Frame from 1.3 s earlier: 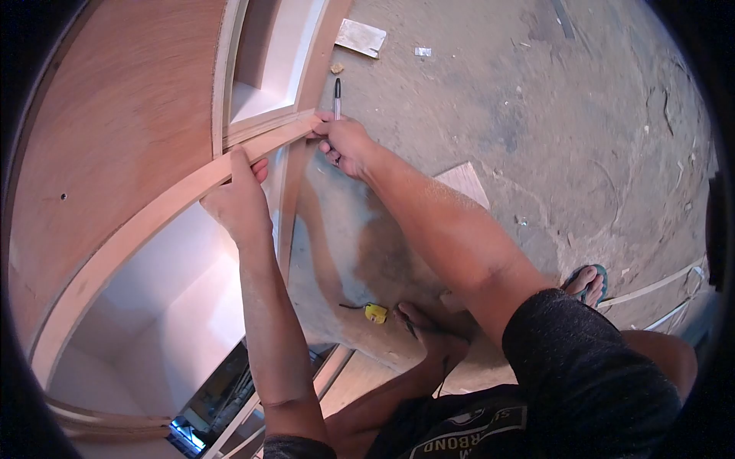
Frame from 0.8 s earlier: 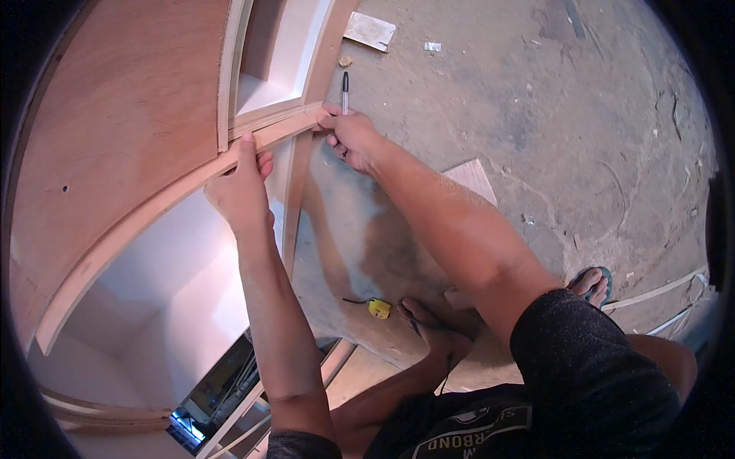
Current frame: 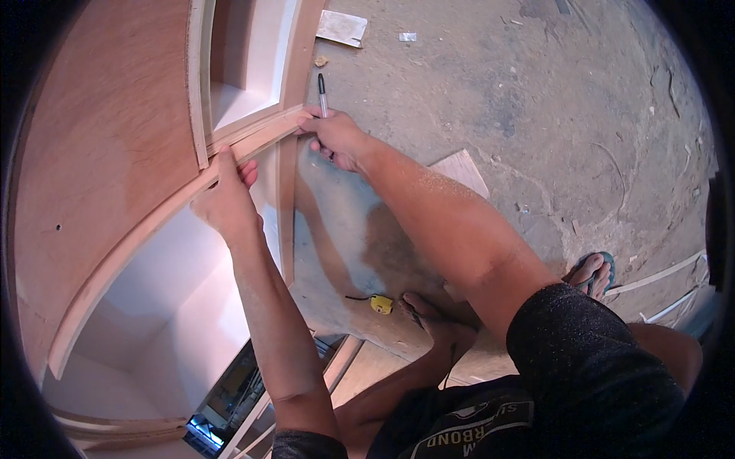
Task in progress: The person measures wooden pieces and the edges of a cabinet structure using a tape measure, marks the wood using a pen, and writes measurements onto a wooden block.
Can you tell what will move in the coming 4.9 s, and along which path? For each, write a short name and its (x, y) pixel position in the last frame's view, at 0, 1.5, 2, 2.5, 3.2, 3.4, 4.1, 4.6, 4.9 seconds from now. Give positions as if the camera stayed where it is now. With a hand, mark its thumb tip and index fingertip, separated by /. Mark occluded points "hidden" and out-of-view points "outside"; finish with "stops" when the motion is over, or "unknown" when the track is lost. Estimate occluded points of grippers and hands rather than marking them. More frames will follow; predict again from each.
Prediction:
right hand: (299, 122)/(298, 116) (296, 115)/(298, 111) (296, 113)/(298, 110) (296, 108)/(295, 109) (318, 96)/(315, 107) (329, 118)/(329, 123) (302, 123)/(299, 115) stops

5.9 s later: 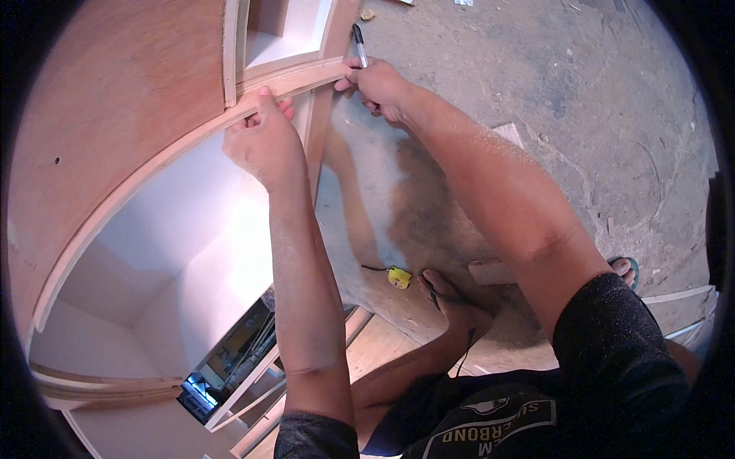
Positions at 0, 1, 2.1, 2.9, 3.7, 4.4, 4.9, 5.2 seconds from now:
long thin wooden strip: (192, 138) (191, 136) (190, 135) (196, 148) (406, 235) (437, 211) stops
pen with black cap: (362, 50) (386, 42) (297, 56) (409, 62) (462, 232) (602, 247) (424, 316) (441, 299)
yellow tape measure: (399, 278) (399, 278) (399, 278) (399, 278) (397, 281) (396, 283) (419, 309) (439, 315)
left hand: (261, 88)/(268, 99) (263, 87)/(267, 98) (265, 85)/(273, 94) (269, 115)/(275, 110) (407, 287)/(394, 271) (402, 285)/(392, 272) (429, 325)/(428, 300) (447, 327)/(436, 284)
right hand: (349, 73)/(339, 69) (360, 62)/(355, 72) (258, 77)/(258, 89) (346, 65)/(330, 57) (458, 237)/(443, 223) (569, 219)/(571, 206) (418, 344)/(429, 322) (435, 335)/(443, 311)

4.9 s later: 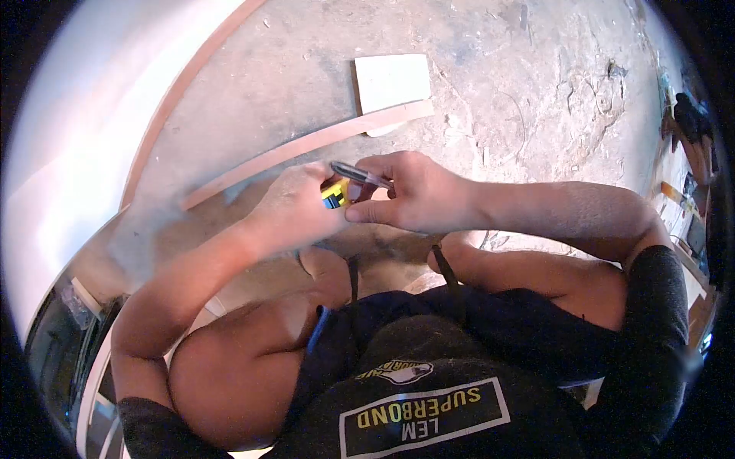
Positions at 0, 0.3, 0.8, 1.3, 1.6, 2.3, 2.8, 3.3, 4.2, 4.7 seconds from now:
pen with black cap: (365, 177) (374, 166) (455, 84) (460, 84) (465, 82) (464, 83) (464, 84) (463, 84) (464, 84) (449, 99)
yellow tape measure: (334, 195) (356, 206) (249, 162) (252, 163) (255, 161) stops
left hand: (350, 214)/(338, 189) (371, 218)/(358, 160) (268, 157)/(251, 155) stops
right hand: (359, 222)/(362, 196) (365, 222)/(369, 192) (447, 101)/(453, 100) (457, 99)/(465, 99) (462, 98)/(468, 97) (461, 97)/(468, 95) (462, 95)/(472, 95) (462, 98)/(468, 95) (461, 99)/(467, 95) (456, 99)/(458, 96)

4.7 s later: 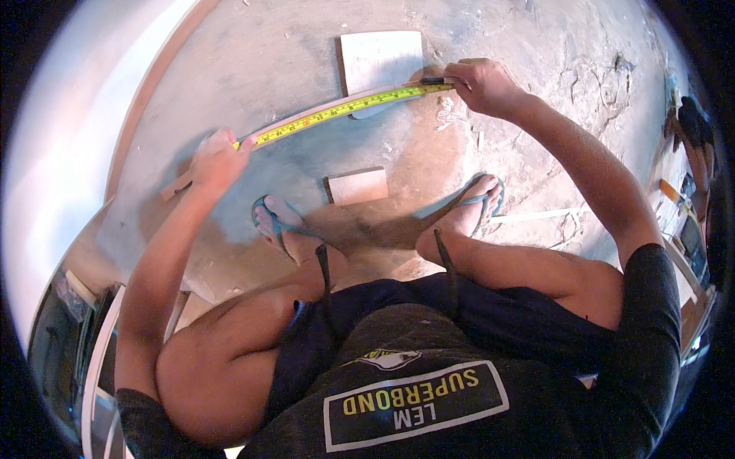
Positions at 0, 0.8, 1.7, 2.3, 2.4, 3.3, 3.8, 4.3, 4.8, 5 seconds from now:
pen with black cap: (443, 80) (421, 65) (417, 59) (417, 60) (417, 60) (416, 59) (419, 57) (452, 25) (410, 70) (407, 73)
yellow tape measure: (234, 146) (223, 155) (221, 153) (221, 153) (221, 153) (222, 153) (222, 154) (236, 163) stops
left hand: (251, 140)/(229, 144) (242, 145)/(220, 147) (239, 144)/(217, 146) (240, 145)/(218, 148) (240, 145)/(217, 149) (240, 145)/(219, 150) (238, 145)/(220, 146) (248, 158)/(238, 147) stops
right hand: (451, 81)/(453, 77) (421, 90)/(434, 85) (415, 86)/(430, 80) (416, 86)/(429, 78) (415, 85)/(428, 78) (414, 85)/(424, 77) (418, 86)/(432, 82) (415, 29)/(425, 54) (375, 58)/(378, 55) (375, 59)/(377, 54)

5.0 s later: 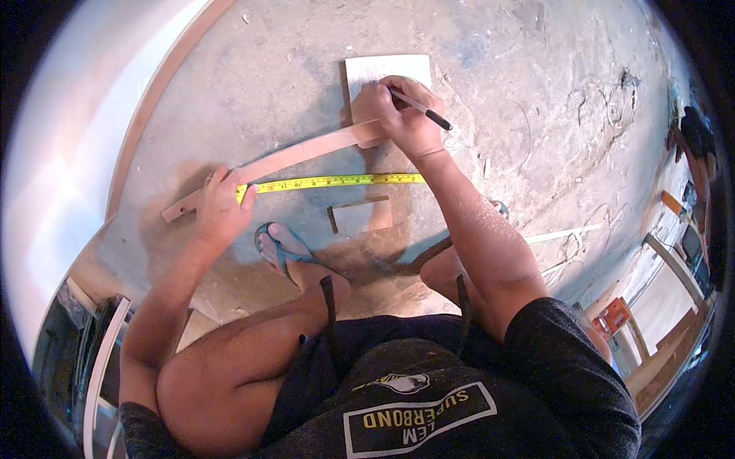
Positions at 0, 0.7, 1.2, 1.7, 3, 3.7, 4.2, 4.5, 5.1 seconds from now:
pen with black cap: (415, 104) (416, 111) (414, 115) (414, 114) (413, 111) (414, 114) (427, 109) (419, 106) (435, 89)
right hand: (381, 89)/(383, 82) (382, 90)/(387, 87) (380, 91)/(385, 89) (380, 95)/(386, 94) (380, 93)/(385, 91) (379, 96)/(384, 95) (387, 86)/(390, 87) (401, 78)/(397, 62) (389, 86)/(395, 81)

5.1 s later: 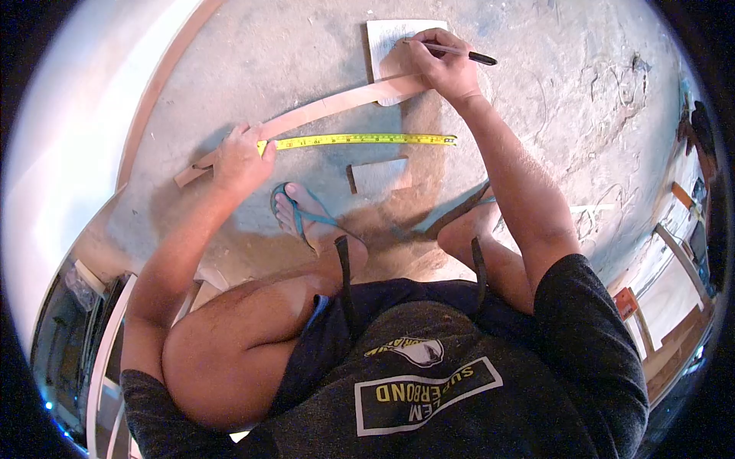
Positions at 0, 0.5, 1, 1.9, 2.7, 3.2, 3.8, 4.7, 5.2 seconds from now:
long thin wooden strip: (312, 111) (312, 111) (300, 117) (271, 105) (274, 101) (273, 99) (164, 117) hidden hidden
pen with black cap: (454, 50) (449, 51) (443, 104) (423, 100) (422, 99) (424, 97) (431, 45) outside outside
yellow tape measure: (261, 147) (261, 146) (263, 147) (281, 188) (275, 165) (280, 162) (273, 153) stops
left hand: (270, 144)/(259, 129) (271, 144)/(261, 131) (268, 146)/(257, 133) (281, 190)/(274, 187) (284, 166)/(276, 163) (291, 161)/(282, 155) (261, 150)/(259, 109) unknown
right hand: (410, 45)/(414, 43) (410, 48)/(412, 46) (411, 103)/(401, 68) (403, 100)/(405, 79) (398, 99)/(401, 69) (402, 96)/(403, 69) (391, 68)/(391, 42) outside outside

